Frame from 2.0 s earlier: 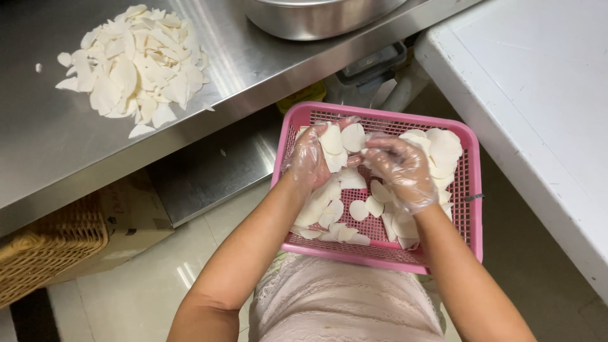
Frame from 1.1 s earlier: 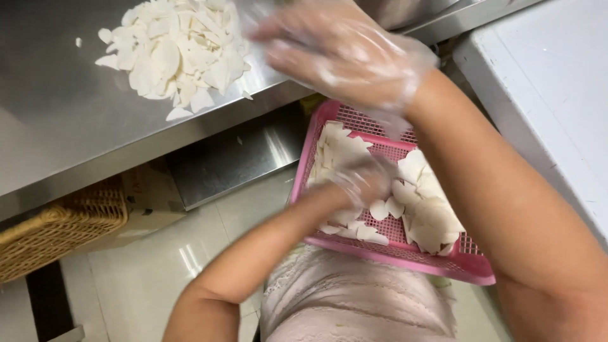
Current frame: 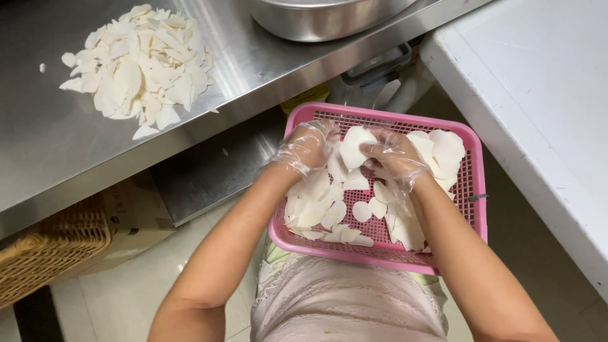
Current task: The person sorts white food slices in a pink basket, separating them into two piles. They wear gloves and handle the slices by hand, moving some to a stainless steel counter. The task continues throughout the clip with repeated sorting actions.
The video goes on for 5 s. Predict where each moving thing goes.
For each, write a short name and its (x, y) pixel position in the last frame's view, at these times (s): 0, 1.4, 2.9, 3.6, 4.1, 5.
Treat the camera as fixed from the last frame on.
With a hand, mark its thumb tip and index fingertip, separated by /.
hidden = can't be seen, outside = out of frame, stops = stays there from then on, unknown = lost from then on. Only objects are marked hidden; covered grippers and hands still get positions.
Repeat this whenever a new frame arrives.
bunch of overlapping white slices: (355, 147) (342, 150) (343, 148) (366, 164) hidden hidden
small white slice fragment: hidden hidden hidden (397, 137) (440, 118) hidden
left hand: (333, 147)/(337, 137) (332, 122)/(344, 129) (335, 122)/(357, 123) (352, 143)/(370, 142) (440, 219)/(425, 216) (124, 18)/outside
right hand: (360, 148)/(363, 134) (373, 142)/(361, 132) (360, 164)/(362, 152) (397, 142)/(400, 136) (439, 125)/(442, 125) (361, 162)/(358, 153)

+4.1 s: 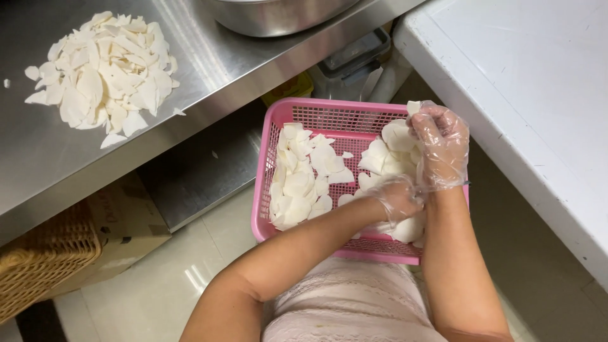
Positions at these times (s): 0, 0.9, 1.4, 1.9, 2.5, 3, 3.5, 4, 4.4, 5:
oblong white slice fragment: hidden hidden hidden (344, 149) (84, 0) (84, 0) (84, 0) (84, 0) (84, 0) hidden
rounded white slice: hidden hidden hidden hidden (310, 163) (313, 149) (349, 148) (375, 160) (369, 160) hidden
left hand: (425, 209)/(411, 207) (81, 30)/(62, 13) (312, 175)/(305, 179) (297, 185)/(298, 187) (299, 158)/(311, 145) (307, 137)/(307, 130) (341, 140)/(340, 139) (373, 156)/(375, 153) (367, 163)/(371, 152) (299, 168)/(315, 168)
right hand: (413, 114)/(416, 113) (345, 157)/(343, 148) (343, 158)/(340, 153) (346, 150)/(338, 146) (117, 7)/outside (317, 153)/(320, 120) (410, 174)/(400, 163) (383, 160)/(382, 143) (381, 164)/(383, 145) (418, 188)/(411, 180)

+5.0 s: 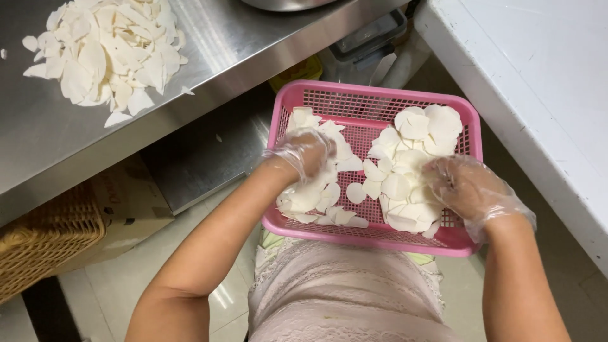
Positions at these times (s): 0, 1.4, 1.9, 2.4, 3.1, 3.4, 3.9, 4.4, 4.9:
bunch of round white slices: hidden hidden (333, 142) (350, 136) (347, 136) (365, 141) hidden hidden hidden
left hand: (309, 156)/(325, 156) (310, 176)/(311, 174) (325, 141)/(327, 135) (337, 131)/(344, 118) (331, 122)/(331, 119) (347, 141)/(353, 128) (365, 166)/(379, 145) (350, 157)/(339, 139) (327, 140)/(327, 137)
right hand: (432, 181)/(424, 173) (344, 176)/(339, 150) (355, 154)/(352, 142) (360, 145)/(358, 136) (363, 133)/(364, 128) (380, 138)/(380, 131) (444, 173)/(445, 151) (377, 152)/(373, 135) (351, 152)/(351, 148)

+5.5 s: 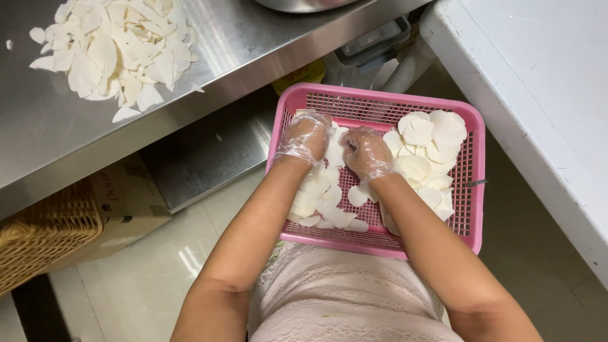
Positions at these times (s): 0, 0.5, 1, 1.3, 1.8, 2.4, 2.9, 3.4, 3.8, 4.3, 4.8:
handful of white slices: hidden hidden hidden hidden (342, 144) (334, 126) (340, 125) (345, 121) (408, 126) hidden hidden
thin white slice sliver: hidden hidden hidden (343, 162) (343, 162) (342, 151) (354, 163) (349, 161) (355, 149) (365, 131) (357, 94)
left hand: (322, 136)/(326, 133) (329, 164)/(337, 142) (341, 159)/(342, 145) (339, 146)/(338, 144) (330, 146)/(333, 141) (326, 133)/(325, 127) (343, 129)/(338, 118) (341, 124)/(341, 108) (402, 142)/(403, 117) (367, 111)/(368, 101) (348, 97)/(345, 90)
right hand: (345, 149)/(345, 144) (354, 158)/(354, 149) (350, 156)/(352, 149) (355, 155)/(353, 145) (340, 171)/(350, 122) (351, 160)/(354, 124) (362, 146)/(366, 114) (352, 167)/(351, 159) (356, 164)/(358, 160) (363, 139)/(361, 128) (355, 94)/(365, 77)

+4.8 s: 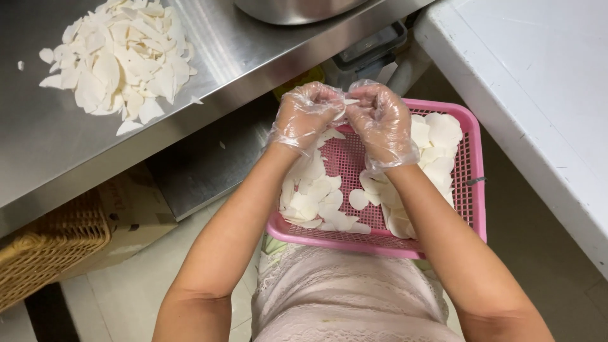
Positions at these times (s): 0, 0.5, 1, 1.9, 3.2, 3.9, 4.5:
small stack of white slices: hidden hidden (313, 147) (359, 125) hidden hidden hidden
left hand: (341, 105)/(338, 97) (161, 20)/(135, 14) (306, 155)/(302, 159) (352, 131)/(350, 117) (328, 185)/(330, 183) (311, 183)/(311, 182) (316, 158)/(324, 156)
right hand: (347, 102)/(356, 85) (317, 162)/(305, 148) (321, 150)/(321, 143) (367, 131)/(368, 114) (404, 154)/(398, 133) (337, 191)/(338, 179) (335, 186)/(325, 175)

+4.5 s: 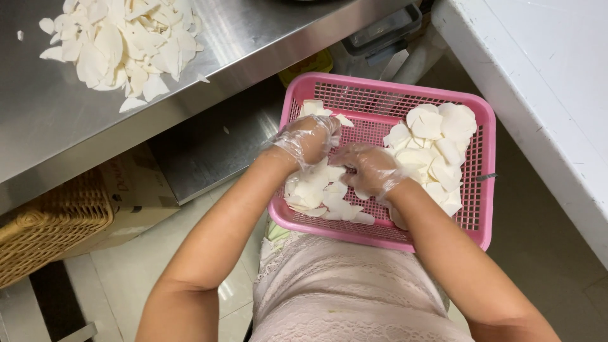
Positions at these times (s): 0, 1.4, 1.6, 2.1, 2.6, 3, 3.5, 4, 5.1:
small pointed white fragment: hidden (362, 141) (361, 143) (372, 133) (359, 144) (387, 129) (460, 154) hidden hidden
stack of broad white slices: hidden hidden (342, 137) (350, 127) (339, 132) (360, 137) hidden hidden hidden
half-round white slice: hidden hidden hidden hidden hidden hidden (333, 131) (333, 131) (347, 127)
left hand: (326, 144)/(334, 143) (314, 154)/(312, 154) (324, 138)/(322, 133) (342, 108)/(346, 113) (341, 107)/(352, 107) (361, 132)/(363, 109) (440, 178)/(446, 167) (326, 117)/(325, 113) (322, 119)/(321, 121)
right hand: (343, 174)/(333, 162) (365, 131)/(357, 130) (364, 137)/(363, 132) (359, 128)/(366, 119) (341, 152)/(356, 116) (383, 132)/(379, 117) (473, 151)/(458, 142) (379, 147)/(374, 128) (356, 129)/(349, 127)

